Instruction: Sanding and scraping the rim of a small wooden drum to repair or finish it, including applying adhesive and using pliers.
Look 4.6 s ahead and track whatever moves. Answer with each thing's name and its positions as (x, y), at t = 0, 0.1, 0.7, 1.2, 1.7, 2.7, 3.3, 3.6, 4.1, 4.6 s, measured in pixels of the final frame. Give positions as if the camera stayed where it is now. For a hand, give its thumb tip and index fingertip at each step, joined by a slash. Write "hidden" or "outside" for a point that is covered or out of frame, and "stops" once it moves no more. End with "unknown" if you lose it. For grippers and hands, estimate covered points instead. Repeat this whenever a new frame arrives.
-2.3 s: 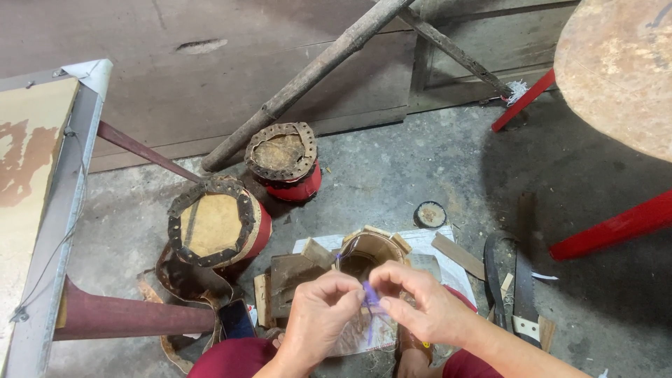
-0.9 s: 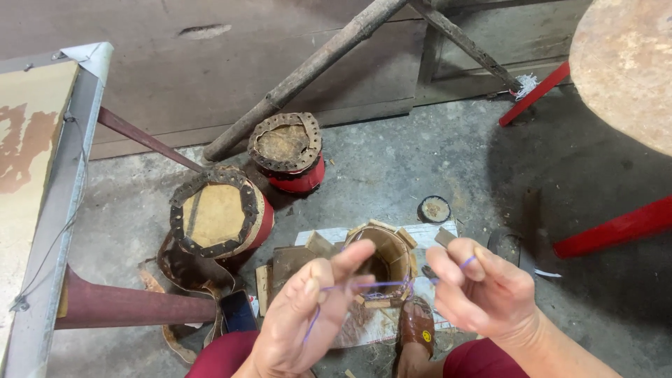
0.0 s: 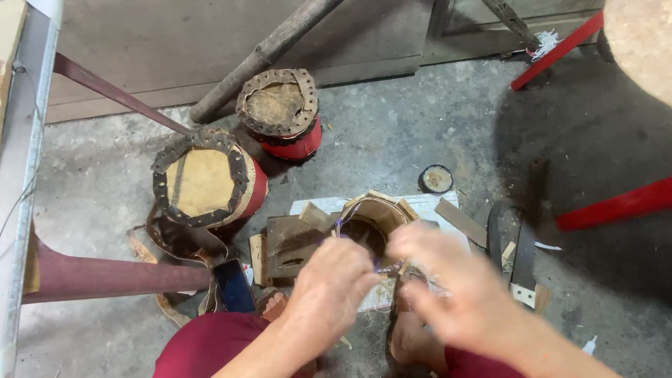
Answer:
purple plastic string: (386, 269) (383, 266) (371, 257) (373, 250) (373, 244) (380, 255) (386, 245) (391, 263) stops
left hand: (377, 277)/(371, 274) (383, 273)/(374, 275) (340, 265)/(337, 253) (351, 260)/(349, 254) stops
right hand: (413, 285)/(399, 246) (394, 286)/(376, 250) (385, 238)/(385, 245) (378, 223)/(380, 232) (375, 227)/(373, 236) (374, 226)/(374, 238) (373, 230)/(376, 235) (374, 240)/(371, 244) (373, 236)/(378, 244) (374, 224)/(371, 235)

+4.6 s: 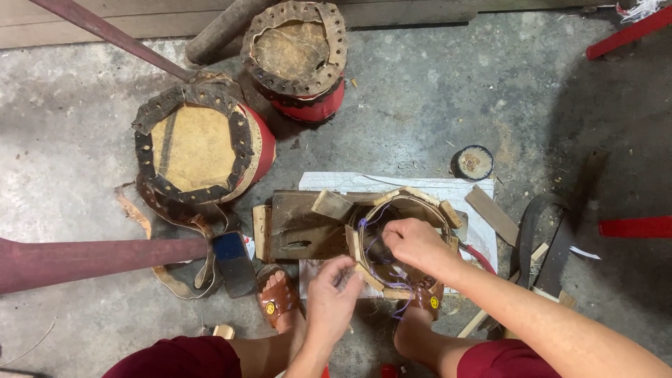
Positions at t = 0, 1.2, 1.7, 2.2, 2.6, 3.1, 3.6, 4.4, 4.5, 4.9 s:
purple plastic string: (402, 286) (410, 305) (416, 315) (379, 270) (376, 251) (376, 256) (377, 267) (382, 276) (379, 275) hidden
left hand: (360, 280)/(356, 264) (354, 269)/(354, 266) (365, 269)/(364, 266) (372, 265)/(370, 263) (355, 260)/(354, 256) (363, 223)/(369, 223) (349, 276)/(344, 265) (375, 278)/(378, 275) (373, 275)/(375, 272) (371, 273)/(376, 269)
right hand: (391, 237)/(385, 247) (378, 260)/(375, 273) (378, 265)/(381, 277) (393, 263)/(395, 276) (404, 245)/(403, 252) (402, 251)/(397, 254) (399, 262)/(404, 269) (385, 280)/(385, 278) (386, 274)/(389, 279) (387, 283)/(392, 292)

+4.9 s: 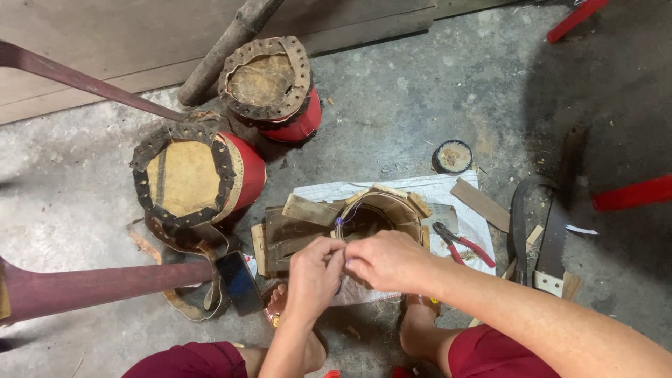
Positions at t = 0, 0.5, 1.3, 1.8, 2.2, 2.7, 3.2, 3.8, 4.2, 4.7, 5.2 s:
purple plastic string: hidden hidden (354, 245) (346, 245) (342, 249) (348, 233) (345, 249) (350, 277) (373, 247) (363, 242) (368, 266)
left hand: (341, 255)/(345, 251) (326, 264)/(330, 262) (340, 255)/(341, 254) (339, 257)/(338, 256) (325, 255)/(324, 258) (352, 253)/(352, 255) (341, 260)/(343, 245) (345, 252)/(348, 250) (354, 241)/(359, 237) (343, 254)/(344, 250) (343, 252)/(343, 247)
right hand: (357, 263)/(364, 272) (364, 263)/(347, 256) (354, 237)/(348, 244) (364, 250)/(383, 264) (380, 245)/(387, 247) (369, 263)/(376, 266) (365, 248)/(376, 262) (369, 259)/(361, 258) (355, 253)/(363, 264) (354, 246)/(351, 252) (361, 241)/(351, 249)

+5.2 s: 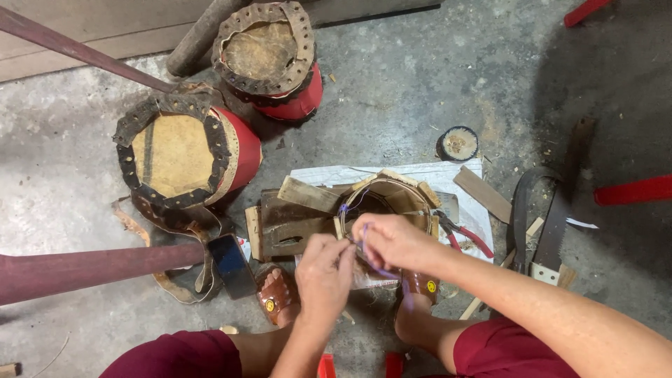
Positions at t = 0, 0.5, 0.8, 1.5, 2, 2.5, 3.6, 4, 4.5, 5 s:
purple plastic string: (374, 262) (360, 244) (362, 243) (358, 246) (356, 246) (355, 244) (342, 256) (337, 261) (325, 237) (327, 239)
left hand: (347, 247)/(348, 242) (338, 256)/(341, 252) (338, 256)/(340, 251) (342, 260)/(346, 258) (343, 261)/(346, 258) (343, 260)/(343, 249) (346, 262)/(342, 261) (347, 260)/(346, 260) (345, 260)/(345, 252) (347, 262)/(348, 254)
right hand: (366, 236)/(356, 244) (371, 233)/(356, 235) (382, 228)/(373, 228) (378, 233)/(369, 236) (369, 242)/(362, 248) (364, 221)/(354, 220) (334, 243)/(335, 252) (347, 232)/(341, 238) (358, 253)/(354, 249) (358, 254)/(360, 253)

